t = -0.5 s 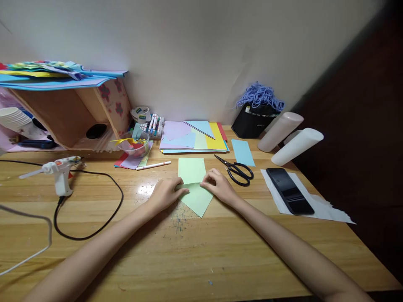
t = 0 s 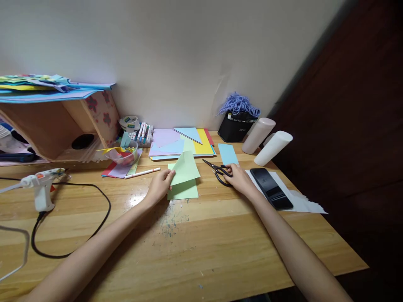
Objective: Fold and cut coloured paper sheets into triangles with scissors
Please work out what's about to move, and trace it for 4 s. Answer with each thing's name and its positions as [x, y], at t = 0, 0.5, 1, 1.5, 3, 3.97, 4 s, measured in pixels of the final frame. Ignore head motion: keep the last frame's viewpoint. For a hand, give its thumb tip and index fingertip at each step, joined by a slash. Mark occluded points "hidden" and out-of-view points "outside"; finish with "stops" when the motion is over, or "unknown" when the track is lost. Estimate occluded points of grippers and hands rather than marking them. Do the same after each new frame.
black-handled scissors: [220, 172] [220, 171] [201, 190] stops
light green paper sheet: [185, 169] [184, 154] [188, 155] [189, 156] [188, 158] [190, 162] [190, 162]
left hand: [176, 172]/[174, 181] [173, 160]/[173, 168] [174, 160]/[175, 169] [177, 162]/[177, 169] [177, 162]/[178, 169] [181, 165]/[179, 175] [181, 165]/[179, 175]
right hand: [225, 174]/[226, 168] [223, 165]/[214, 178] [209, 185]/[192, 200] [207, 184]/[193, 200] [206, 185]/[195, 201] stops

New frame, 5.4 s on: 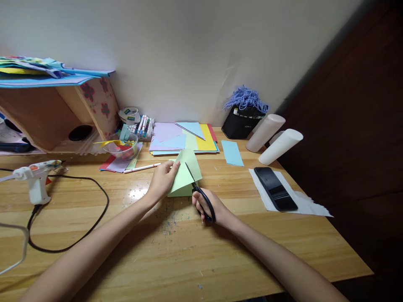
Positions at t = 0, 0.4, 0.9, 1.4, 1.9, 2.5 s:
light green paper sheet: [185, 173] [187, 176] [185, 179] [184, 184] [184, 186] [185, 188]
left hand: [180, 163]/[178, 174] [185, 167]/[181, 177] [184, 164]/[179, 176] [184, 166]/[178, 178] [184, 166]/[179, 178] [187, 168]/[182, 181]

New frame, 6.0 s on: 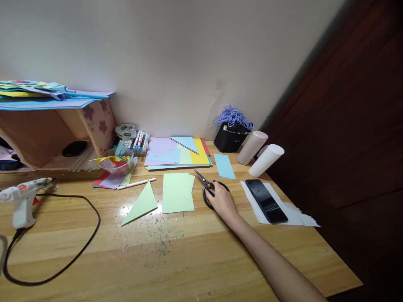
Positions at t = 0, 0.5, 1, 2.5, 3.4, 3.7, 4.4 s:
light green paper sheet: [178, 193] [178, 193] [178, 193] [181, 188] [184, 199] [181, 200] [189, 211]
right hand: [208, 190]/[211, 189] [209, 190]/[213, 187] [214, 186]/[217, 182] [196, 192]/[195, 185] [196, 203]/[183, 197] [192, 207]/[180, 198] [193, 197]/[198, 207]

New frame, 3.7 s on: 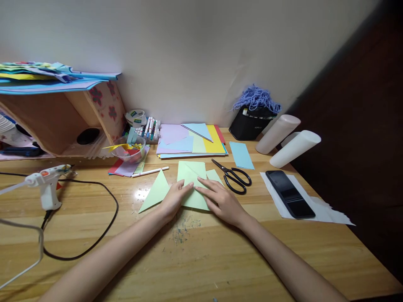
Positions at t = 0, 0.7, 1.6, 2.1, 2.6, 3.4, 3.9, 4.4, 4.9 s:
light green paper sheet: [196, 190] [205, 201] [198, 207] [195, 207] [192, 205] [187, 202] stops
left hand: [194, 182]/[199, 179] [202, 190]/[200, 199] [203, 194]/[197, 201] [201, 195]/[194, 201] [198, 195]/[195, 199] [195, 189]/[193, 189] stops
right hand: [208, 198]/[196, 188] [209, 188]/[215, 198] [211, 188]/[214, 191] [216, 184]/[213, 178] [217, 187]/[214, 182] [216, 188]/[216, 186] [216, 187]/[213, 181] [218, 184]/[215, 179] [218, 183]/[215, 179]

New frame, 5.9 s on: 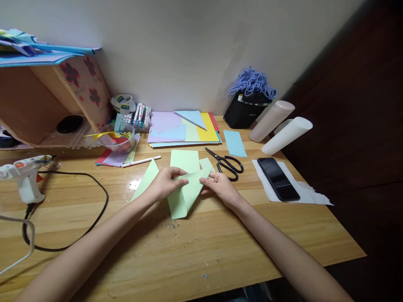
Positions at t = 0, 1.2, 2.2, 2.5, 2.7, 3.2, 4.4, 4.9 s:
black-handled scissors: [226, 164] [226, 164] [225, 162] [223, 169] [216, 178] stops
light green paper sheet: [186, 192] [189, 175] [194, 134] [190, 128] [195, 130] [202, 140] [200, 139] [204, 145]
left hand: [191, 181]/[191, 179] [186, 146]/[179, 150] [186, 137]/[180, 148] [181, 134]/[176, 147] [187, 137]/[180, 149] [193, 144]/[185, 155] [193, 143]/[188, 154] [199, 149]/[194, 158]
right hand: [202, 176]/[198, 178] [204, 178]/[203, 181] [224, 169]/[228, 166] [232, 165]/[213, 175] [227, 177]/[205, 186] [225, 175]/[204, 185] [209, 180]/[209, 184] [218, 176]/[206, 185]

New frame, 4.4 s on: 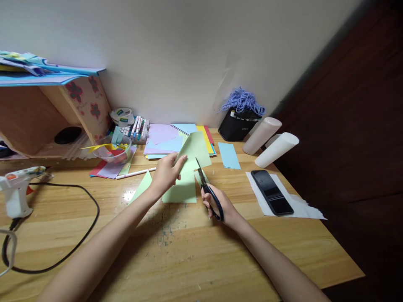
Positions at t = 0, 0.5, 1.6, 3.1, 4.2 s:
black-handled scissors: [208, 191] [208, 192] [209, 190] [204, 199] [206, 199]
light green paper sheet: [194, 154] [198, 159] [198, 164] [191, 179] [189, 188]
left hand: [187, 157]/[182, 167] [192, 163]/[188, 172] [198, 166]/[192, 175] [192, 163]/[188, 175] [194, 166]/[187, 178]
right hand: [203, 194]/[203, 198] [211, 191]/[200, 199] [205, 190]/[201, 197] [198, 196]/[197, 203] [200, 197]/[198, 207]

